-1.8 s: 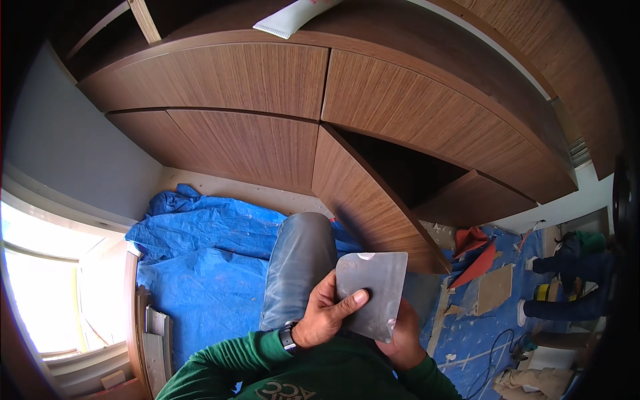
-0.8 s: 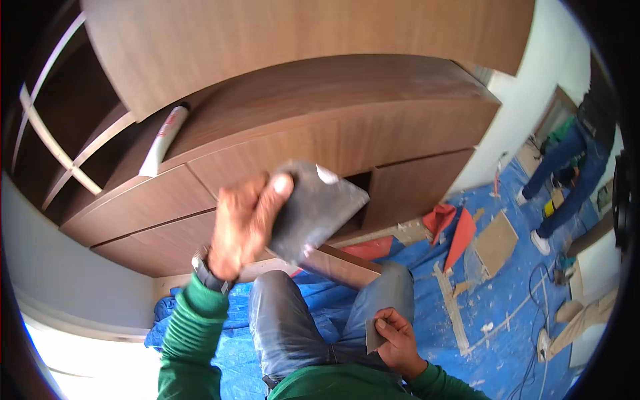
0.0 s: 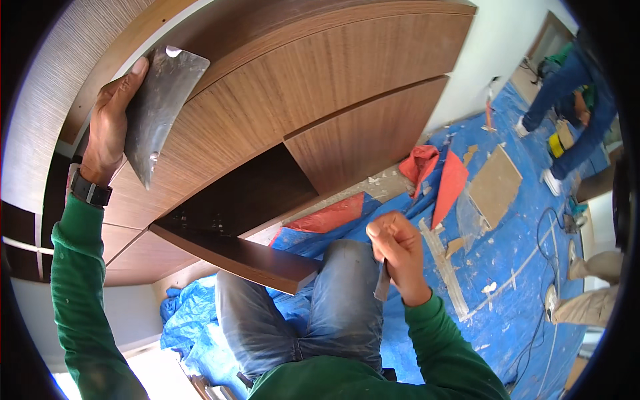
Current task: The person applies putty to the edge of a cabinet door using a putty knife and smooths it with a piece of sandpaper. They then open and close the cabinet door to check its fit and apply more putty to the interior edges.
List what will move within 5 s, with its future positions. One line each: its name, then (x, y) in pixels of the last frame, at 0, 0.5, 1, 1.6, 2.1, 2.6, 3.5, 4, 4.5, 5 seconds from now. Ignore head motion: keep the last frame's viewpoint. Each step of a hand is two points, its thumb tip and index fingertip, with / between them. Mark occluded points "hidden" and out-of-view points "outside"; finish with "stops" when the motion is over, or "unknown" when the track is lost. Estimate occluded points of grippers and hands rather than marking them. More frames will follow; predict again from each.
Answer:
large dark metal putty scraper: (162, 108) (141, 142) (143, 137) (140, 114) hidden hidden (188, 106) (203, 92) (192, 110) (175, 134)
small gray putty spreader: (383, 282) (349, 208) (331, 208) (381, 239) (442, 263) (485, 272) (403, 261) (399, 308) (368, 313) (335, 278)
wood-grain cabinet door: (365, 135) (375, 126) (380, 130) (393, 158) (425, 187) (448, 186) (399, 166) (360, 162) stops
left hand: (142, 60)/(163, 83) (122, 106)/(132, 98) (123, 91)/(123, 120) (114, 79)/(126, 66) unknown
right hand: (371, 228)/(372, 234) (326, 171)/(322, 129) (313, 172)/(316, 132) (373, 206)/(361, 179) (444, 230)/(435, 212) (486, 238)/(480, 214) (399, 222)/(390, 177) (387, 265)/(388, 241) (348, 275)/(351, 248) (310, 248)/(319, 219)

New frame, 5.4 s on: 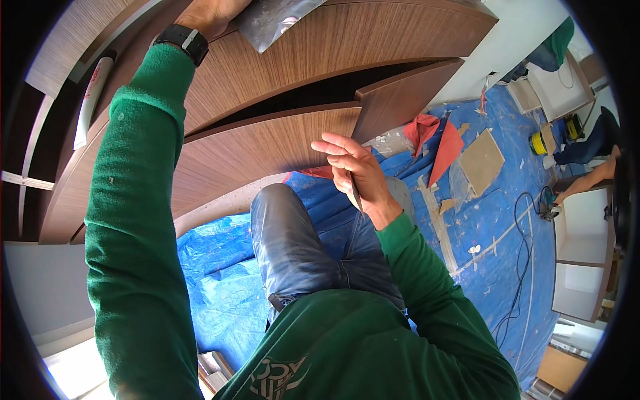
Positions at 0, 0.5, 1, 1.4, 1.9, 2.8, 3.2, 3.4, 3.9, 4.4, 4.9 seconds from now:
large dark metal putty scraper: (275, 20) (267, 20) (278, 3) outside outside outside outside outside outside outside (270, 6)
small gray putty spreader: (356, 193) (330, 171) (336, 125) (344, 108) (352, 128) (407, 214) (421, 235) (420, 242) (381, 263) (364, 209) (353, 228)
wood-grain cabinet door: (280, 145) (266, 146) (262, 142) (255, 147) stops
wide wood-grain drawer: (335, 45) (335, 45) (335, 45) (340, 47) (347, 57) (334, 134) (328, 162) (330, 168) (335, 170) (352, 82) (340, 28)
right hand: (335, 160)/(325, 136) (309, 136)/(306, 106) (321, 93)/(325, 78) (332, 74)/(337, 78) (342, 95)/(343, 88) (393, 177)/(377, 142) (406, 198)/(393, 159) (403, 203)/(395, 164) (373, 217)/(408, 163) (343, 167)/(355, 114) (335, 201)/(329, 196)

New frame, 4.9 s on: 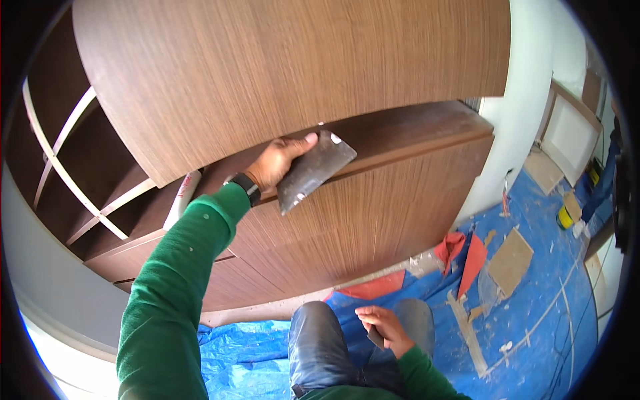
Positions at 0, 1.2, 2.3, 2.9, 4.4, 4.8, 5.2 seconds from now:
large dark metal putty scraper: (314, 168) (321, 217) (355, 202) (358, 208) (342, 230) (391, 281) (404, 328)
small gray putty spreader: (376, 337) (383, 172) (394, 179) (466, 287) (455, 348) (431, 342) (464, 349)
left hand: (316, 135)/(322, 153) (336, 195)/(313, 190) (352, 188)/(339, 180) (351, 178)/(347, 173) (318, 187)/(316, 200) (380, 266)/(390, 265) (403, 317)/(408, 308)
right hand: (362, 315)/(358, 311) (344, 135)/(375, 137) (355, 120)/(330, 116) (460, 244)/(441, 218) (456, 312)/(429, 291) (432, 312)/(409, 304) (469, 303)/(438, 316)

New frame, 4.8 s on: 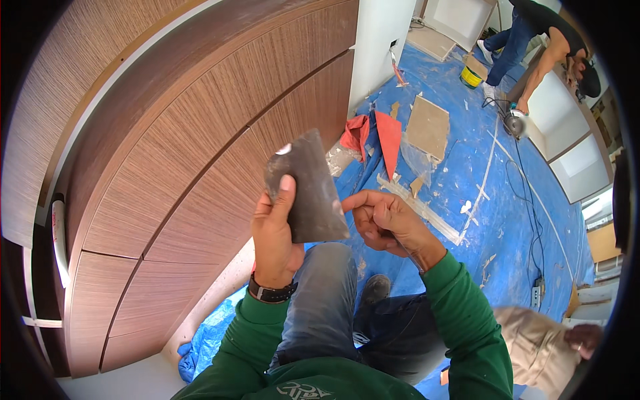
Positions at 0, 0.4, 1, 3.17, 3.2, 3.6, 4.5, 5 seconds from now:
large dark metal putty scraper: (308, 190) (355, 239) (344, 239) (294, 201) (291, 201) (290, 199) (299, 204) (315, 203)
small gray putty spreader: (398, 241) (443, 234) (427, 242) (364, 186) (363, 186) (359, 202) (385, 205) (381, 232)
left hand: (284, 179)/(298, 172) (346, 227)/(347, 213) (331, 219)/(338, 207) (286, 201)/(283, 184) (282, 200)/(278, 183) (278, 196)/(269, 182) (290, 202)/(285, 189) (315, 205)/(308, 184)
right hand: (379, 205)/(344, 207) (420, 176)/(389, 206) (388, 199)/(388, 223) (372, 189)/(368, 194) (373, 190)/(369, 191) (360, 222)/(351, 204) (391, 197)/(382, 196) (378, 216)/(361, 227)

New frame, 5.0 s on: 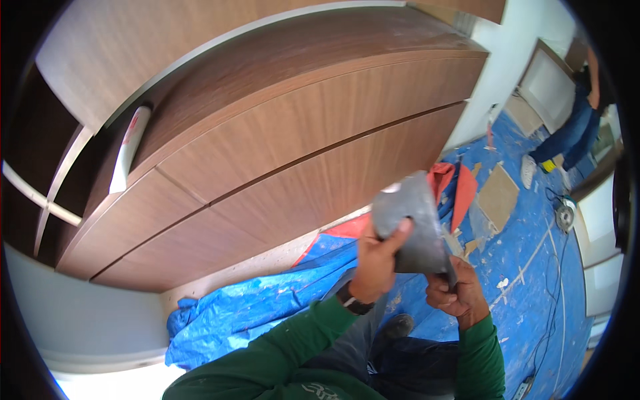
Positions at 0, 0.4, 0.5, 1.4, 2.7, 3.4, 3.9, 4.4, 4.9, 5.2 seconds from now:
large dark metal putty scraper: (410, 226) (435, 249) (416, 248) (290, 240) (243, 256) (213, 240) (211, 252) (196, 265) (122, 243) (127, 241)
small gray putty spreader: (449, 272) (490, 233) (501, 220) (369, 238) (318, 271) (319, 270) (292, 265) (256, 254) (223, 231) (226, 230)
left hand: (411, 227)/(408, 207) (433, 247)/(430, 225) (416, 243)/(411, 230) (292, 234)/(289, 219) (240, 259)/(236, 257) (213, 245)/(201, 246) (208, 257)/(197, 254) (192, 271)/(182, 269) (106, 238)/(101, 228) (114, 239)/(106, 236)
right hand: (452, 258)/(435, 262) (500, 222)/(490, 217) (510, 217)/(503, 213) (386, 254)/(374, 245) (338, 280)/(323, 273) (327, 276)/(315, 264) (298, 269)/(286, 257) (263, 258)/(257, 248) (234, 252)/(219, 238) (230, 245)/(214, 229)

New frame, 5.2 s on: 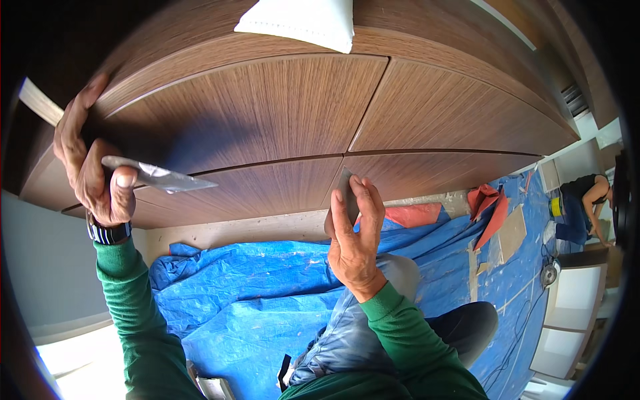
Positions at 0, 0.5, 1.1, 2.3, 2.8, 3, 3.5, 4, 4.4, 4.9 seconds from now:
small gray putty spreader: (344, 195) (334, 190) (332, 190) (325, 191) (317, 192) (323, 189) (376, 180) (374, 174) (354, 180) (375, 175)
right hand: (333, 215)/(333, 191) (323, 206)/(324, 185) (325, 206)/(321, 187) (327, 209)/(311, 189) (321, 211)/(304, 191) (336, 215)/(333, 193) (388, 175)/(379, 173) (386, 169)/(377, 168) (365, 175)/(359, 172) (384, 172)/(377, 168)

